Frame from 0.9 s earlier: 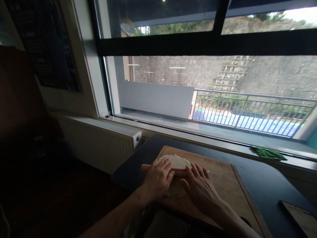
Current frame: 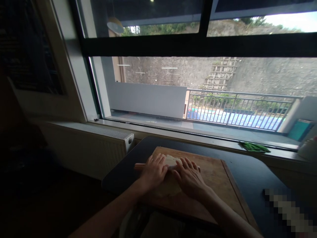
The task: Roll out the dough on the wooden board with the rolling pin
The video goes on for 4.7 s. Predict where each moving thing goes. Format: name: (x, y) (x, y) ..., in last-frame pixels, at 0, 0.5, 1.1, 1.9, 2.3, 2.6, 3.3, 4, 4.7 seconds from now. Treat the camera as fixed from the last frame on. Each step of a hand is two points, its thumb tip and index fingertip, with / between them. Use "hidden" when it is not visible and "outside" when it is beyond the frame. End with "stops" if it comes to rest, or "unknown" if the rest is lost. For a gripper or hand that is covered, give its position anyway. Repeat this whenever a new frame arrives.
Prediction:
wooden rolling pin: (167, 168) (168, 166) (168, 157) (169, 157) (169, 173) (170, 158) (169, 168) (169, 174) (168, 172)
left hand: (167, 166)/(167, 158) (168, 160)/(168, 154) (170, 146)/(167, 145) (170, 145)/(167, 142) (166, 179)/(168, 164) (171, 149)/(167, 143) (168, 169)/(168, 157) (163, 187)/(168, 170) (165, 178)/(170, 168)
right hand: (175, 171)/(176, 162) (174, 165)/(176, 158) (175, 149)/(177, 150) (175, 150)/(175, 149) (178, 189)/(177, 171) (176, 153)/(177, 150) (176, 172)/(177, 161) (177, 193)/(175, 173) (176, 183)/(175, 167)

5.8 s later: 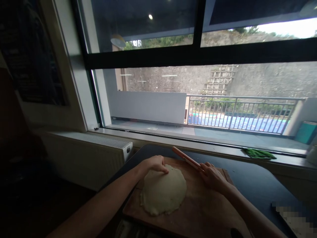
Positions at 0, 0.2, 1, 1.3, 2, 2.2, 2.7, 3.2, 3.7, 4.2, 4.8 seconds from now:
wooden rolling pin: (195, 165) (199, 166) (176, 179) (170, 174) (170, 180) (170, 171) (170, 189) (171, 173) (170, 182) (170, 176) (171, 166)
left hand: (168, 173)/(163, 168) (168, 173)/(167, 169) (161, 160)/(162, 160) (167, 166)/(166, 160) (163, 174)/(165, 167) (165, 158)/(164, 157) (160, 193)/(163, 176) (165, 160)/(163, 155) (162, 183)/(164, 168) (163, 168)/(162, 160) (165, 151)/(161, 147)
right hand: (201, 170)/(199, 171) (203, 171)/(202, 171) (193, 186)/(190, 186) (178, 165)/(179, 162) (176, 179)/(176, 172) (175, 162)/(176, 163) (177, 201)/(176, 183) (177, 166)/(177, 163) (176, 185)/(177, 171) (175, 172)/(176, 165) (175, 155)/(176, 153)

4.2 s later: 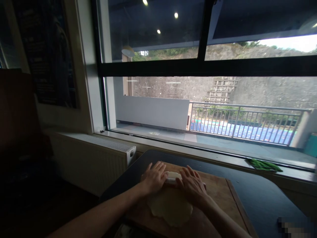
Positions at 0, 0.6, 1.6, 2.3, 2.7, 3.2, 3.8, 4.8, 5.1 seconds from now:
wooden rolling pin: (174, 182) (174, 172) (172, 178) (173, 171) (173, 180) (174, 174) (175, 169) (177, 177) (171, 186)
left hand: (166, 173)/(166, 165) (168, 156)/(165, 153) (166, 173)/(166, 167) (168, 159)/(165, 159) (164, 176)/(166, 169) (168, 165)/(168, 165) (172, 160)/(170, 161) (178, 169)/(177, 165) (170, 181)/(170, 171)
right hand: (179, 179)/(179, 171) (179, 161)/(179, 159) (176, 180)/(178, 172) unknown

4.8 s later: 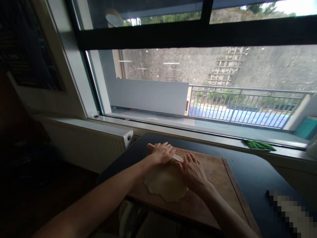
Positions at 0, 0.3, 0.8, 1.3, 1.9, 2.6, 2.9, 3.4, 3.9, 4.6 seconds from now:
wooden rolling pin: (174, 158) (168, 166) (175, 158) (172, 160) (166, 167) (196, 155) (212, 163) (212, 162) (192, 169) (179, 169)
flat round of dough: (167, 178) (167, 178) (167, 178) (167, 178) (167, 178) (168, 176) (165, 175) (183, 169) (173, 177) (173, 177)
left hand: (175, 150)/(173, 148) (166, 162)/(167, 153) (178, 148)/(177, 146) (172, 153)/(171, 146) (163, 167)/(166, 155) (174, 156)/(175, 150) (173, 159)/(169, 155) (188, 146)/(186, 148) (165, 147)/(166, 145) (173, 165)/(173, 159)
right hand: (179, 163)/(183, 158) (169, 180)/(175, 164) (180, 158)/(183, 155) (176, 164)/(178, 155) (168, 185)/(170, 166) (198, 161)/(198, 156) (215, 169)/(215, 164) (214, 169)/(214, 164) (203, 175)/(203, 175) (189, 178)/(196, 165)

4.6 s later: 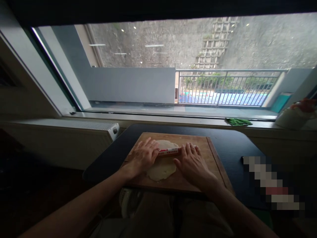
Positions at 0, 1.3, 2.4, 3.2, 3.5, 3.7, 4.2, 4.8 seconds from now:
wooden rolling pin: (164, 153) (163, 147) (162, 154) (162, 155) (164, 141) (164, 146) (162, 146) (161, 157)
left hand: (158, 150)/(159, 144) (156, 142)/(157, 138) (152, 162)/(154, 148) (149, 168)/(155, 153) (161, 136)/(160, 132) (159, 141)/(159, 137) (156, 138)/(157, 136) (151, 167)/(153, 150)
right hand: (174, 158)/(181, 146) (167, 147)/(170, 141) (166, 163)/(168, 149) (170, 159)/(170, 152) (169, 136)/(169, 134) (168, 140)/(169, 139) (166, 138)/(168, 137) (165, 163)/(165, 150)

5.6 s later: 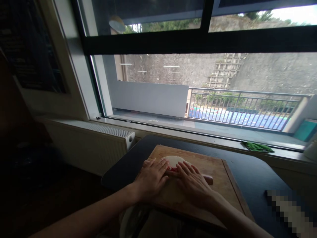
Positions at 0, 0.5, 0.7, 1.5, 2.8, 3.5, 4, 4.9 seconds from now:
wooden rolling pin: (177, 173) (178, 162) (177, 175) (177, 170) (177, 153) (210, 163) (209, 163) (183, 173)
left hand: (168, 177)/(171, 163) (173, 158)/(173, 152) (165, 185)/(170, 168) (167, 176)/(171, 162) (170, 141)/(169, 143) (177, 160)/(173, 158) (164, 157)/(161, 159) (167, 166)/(167, 158)
right hand: (177, 180)/(176, 166) (178, 158)/(178, 156) (178, 185)/(176, 169) (179, 178)/(178, 165) (175, 149)/(175, 150) (210, 164)/(206, 160) (208, 163)/(206, 162) (179, 173)/(181, 162)

